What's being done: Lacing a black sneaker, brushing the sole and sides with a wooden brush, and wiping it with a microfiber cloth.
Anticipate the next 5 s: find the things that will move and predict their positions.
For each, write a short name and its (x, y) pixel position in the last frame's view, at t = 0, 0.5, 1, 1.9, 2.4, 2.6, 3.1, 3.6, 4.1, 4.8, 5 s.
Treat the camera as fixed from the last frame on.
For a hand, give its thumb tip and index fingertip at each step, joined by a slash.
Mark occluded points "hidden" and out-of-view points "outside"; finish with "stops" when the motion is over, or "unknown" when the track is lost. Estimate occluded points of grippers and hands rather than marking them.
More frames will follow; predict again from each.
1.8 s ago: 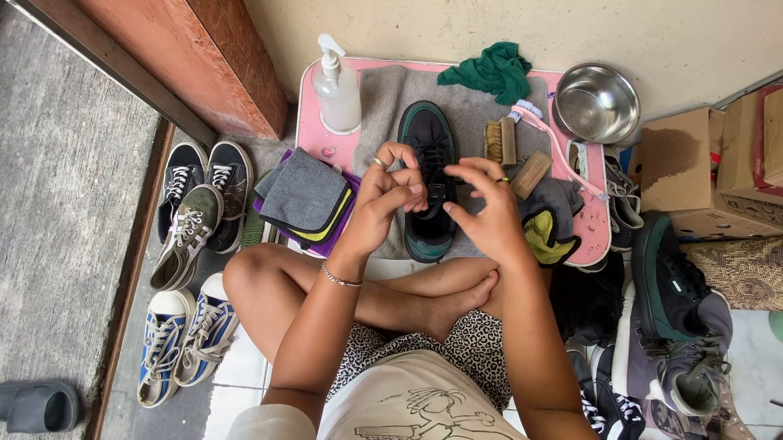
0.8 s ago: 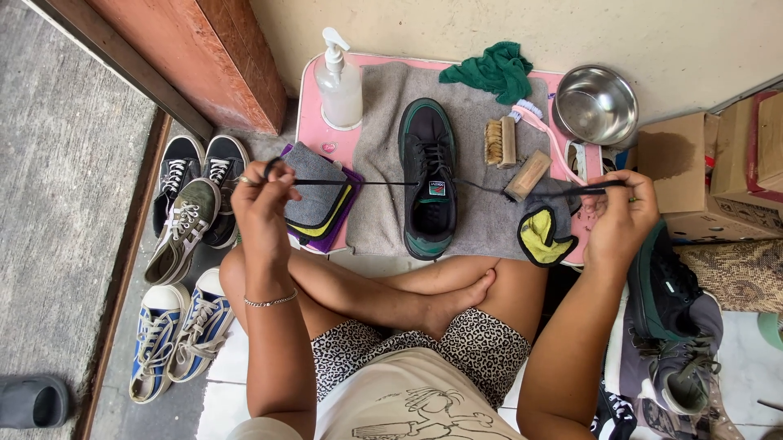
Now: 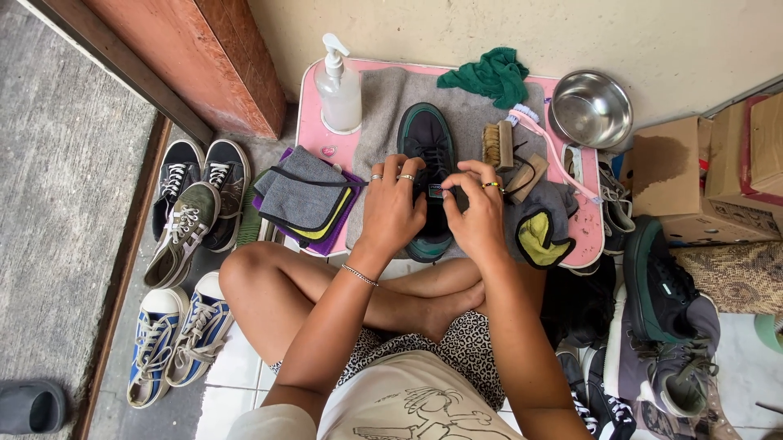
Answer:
black and green sneaker: (427, 178) (429, 177) (428, 178) (452, 162) (425, 185) (415, 183) (407, 190) (412, 194) (411, 193) (415, 188) (418, 180)
black shoelace: (433, 166) (433, 166) (433, 166) (469, 176) (453, 207) (442, 205) (446, 218) (454, 223) (449, 222) (452, 218) (450, 206)
left hand: (420, 199)/(419, 167) (406, 190)/(402, 185) (418, 197)/(405, 197) (383, 198)/(368, 183) (406, 198)/(449, 170) (386, 202)/(420, 187) (393, 236)/(404, 193) (402, 242)/(410, 201) (399, 233)/(403, 190) (411, 229)/(411, 176) (405, 209)/(415, 165)
right hand: (448, 193)/(446, 186) (466, 204)/(449, 191) (440, 208)/(439, 188) (479, 220)/(474, 210) (478, 250)/(469, 243) (469, 244)/(467, 239) (481, 257)/(489, 250) (475, 253)/(500, 257) (473, 267)/(512, 279) (481, 271)/(521, 287) (482, 268)/(513, 281)

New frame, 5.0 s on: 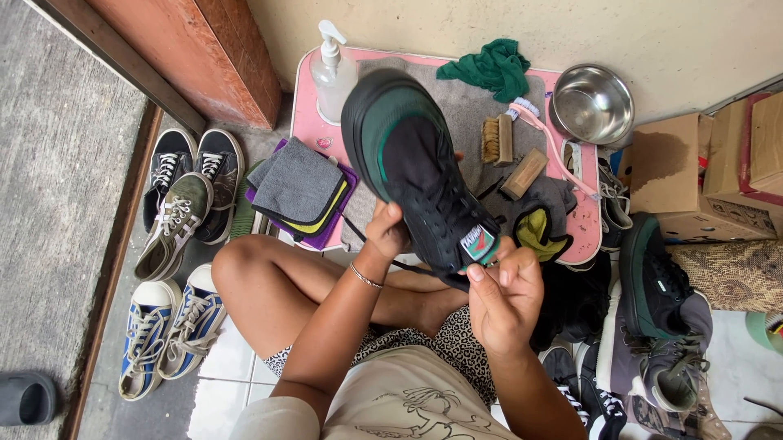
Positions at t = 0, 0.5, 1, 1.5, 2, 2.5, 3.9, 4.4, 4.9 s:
black and green sneaker: (416, 177) (439, 171) (424, 180) (422, 179) (420, 181) (420, 183) (421, 182) (420, 193) (420, 193)
black shoelace: (448, 205) (448, 168) (430, 169) (430, 172) (430, 175) (429, 174) (428, 170) (429, 177) (425, 182)
left hand: (402, 207)/(413, 162) (422, 199)/(416, 172) (418, 217)/(427, 180) (403, 213)/(419, 203) (413, 211)/(417, 200) (414, 212)/(410, 202) (419, 198)/(409, 197) (368, 204)/(372, 211) (271, 188)/(287, 186)
right hand: (480, 269)/(511, 283) (447, 258)/(466, 220) (466, 215)/(476, 202) (442, 211)/(454, 189) (451, 203)/(453, 191) (454, 201)/(442, 194) (433, 200)/(443, 192) (471, 215)/(471, 225) (578, 198)/(569, 201)

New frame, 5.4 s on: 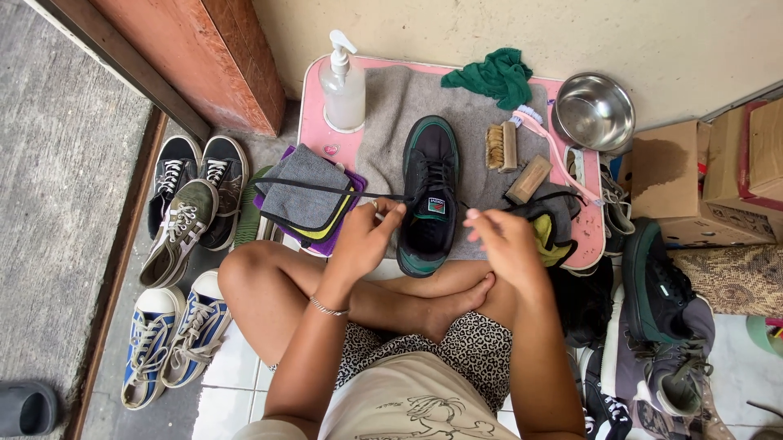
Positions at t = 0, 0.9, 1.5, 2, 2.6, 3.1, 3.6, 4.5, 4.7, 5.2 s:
black shoelace: (437, 183) (455, 165) (466, 179) (461, 172) (435, 186) (435, 189) (436, 189) (443, 179) stops
left hand: (402, 207)/(404, 215) (453, 180)/(472, 184) (457, 188)/(470, 186) (460, 185)/(464, 181) (343, 186)/(354, 175) (366, 191)/(377, 177) (396, 203)/(399, 205) (432, 180)/(443, 173) (441, 187)/(439, 165) (451, 184)/(445, 177)
right hand: (472, 213)/(467, 226) (437, 196)/(433, 189) (470, 213)/(464, 210) (465, 167)/(466, 180) (548, 193)/(559, 191) (566, 199)/(593, 184) (467, 213)/(466, 209) (463, 183)/(456, 172) (451, 183)/(453, 173) (446, 188)/(445, 170)

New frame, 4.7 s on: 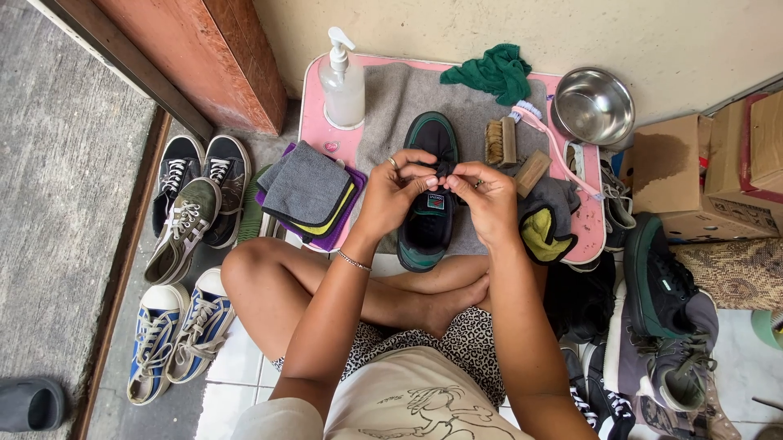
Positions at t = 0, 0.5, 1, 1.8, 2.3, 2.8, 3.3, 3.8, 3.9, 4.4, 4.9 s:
black and green sneaker: (428, 193) (428, 193) (428, 193) (428, 193) (428, 193) (428, 185) (436, 164) (458, 164) (453, 160) (453, 150) (446, 188)
black shoelace: (440, 175) (442, 178) (438, 180) (435, 180) (435, 181) (436, 180) (455, 177) (490, 184) (485, 179) (508, 169) (497, 175)
left hand: (439, 182)/(437, 159) (449, 179)/(443, 172) (435, 175)/(432, 169) (408, 173)/(419, 170) (396, 172)/(406, 159) (410, 203)/(404, 167) (436, 207)/(413, 187) (445, 225)/(421, 167) (444, 224)/(412, 168) (465, 237)/(404, 161) (432, 186)/(386, 101)
right hand: (449, 178)/(451, 168) (444, 183)/(443, 165) (443, 187)/(441, 184) (462, 187)/(463, 189) (481, 189)/(484, 187) (449, 210)/(464, 193) (480, 206)/(481, 198) (479, 207)/(486, 203) (477, 218)/(495, 196) (494, 236)/(501, 203) (515, 234)/(486, 214)

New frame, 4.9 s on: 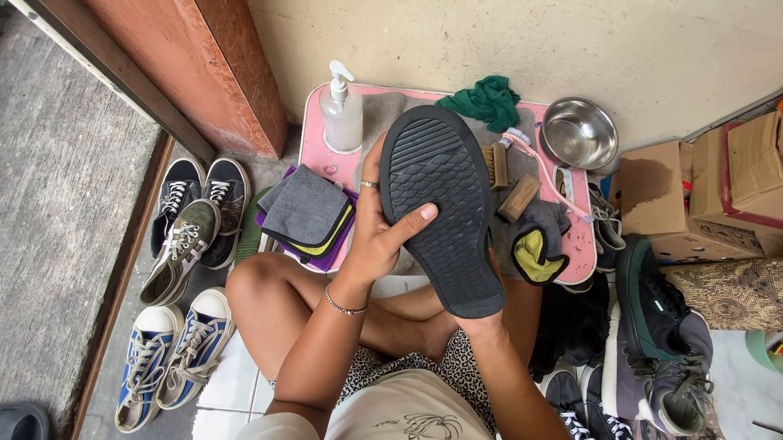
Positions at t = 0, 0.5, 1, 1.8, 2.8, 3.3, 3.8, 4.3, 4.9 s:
black and green sneaker: (440, 208) (438, 188) (418, 224) (440, 280) (463, 264) (491, 255) (521, 223) (462, 205) (444, 183)
black shoelace: (488, 196) (478, 201) (451, 244) (452, 321) (477, 316) (466, 293) (457, 275) (450, 259) (433, 216)
left hand: (426, 206)/(383, 127) (409, 196)/(414, 172) (391, 205)/(397, 189) (424, 260)/(443, 232) (451, 303)/(458, 199) (493, 321)/(468, 215) (463, 315)/(447, 223) (362, 206)/(334, 168) (411, 250)/(359, 166)
right hand: (508, 253)/(479, 234) (463, 282)/(495, 279) (541, 272)/(551, 269) (455, 244)/(510, 174) (497, 270)/(526, 216) (547, 242)/(562, 155) (624, 209)/(590, 159) (574, 219)/(572, 165) (537, 215)/(557, 180)

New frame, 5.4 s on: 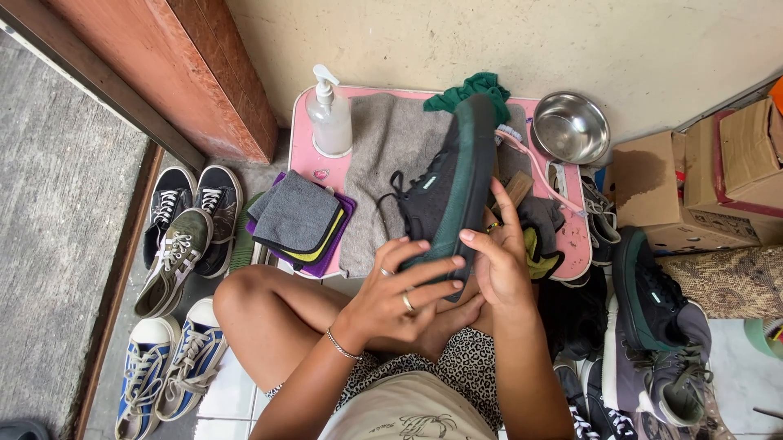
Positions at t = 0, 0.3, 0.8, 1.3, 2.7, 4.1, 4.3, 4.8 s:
black and green sneaker: (450, 196) (451, 203) (394, 227) (413, 254) (407, 283) (413, 274) (429, 271) (439, 313)
black shoelace: (410, 189) (412, 202) (364, 230) (381, 253) (380, 283) (387, 284) (408, 278) (459, 330)
wooden brush with tan bristles: (480, 163) (480, 163) (480, 163) (483, 163) (440, 301) (430, 310) (466, 275) (495, 258)
left hand: (436, 295)/(460, 288) (401, 225)/(383, 183) (387, 196)/(404, 196) (407, 219)/(424, 219) (413, 240)/(427, 231) (402, 234)/(410, 211) (386, 222)/(421, 235) (412, 255)/(450, 275)
right hand: (467, 234)/(495, 183) (471, 257)/(477, 195) (453, 234)/(447, 217) (480, 201)/(489, 139) (447, 347)/(419, 288) (440, 348)/(434, 290) (463, 302)/(497, 246) (488, 283)/(522, 233)

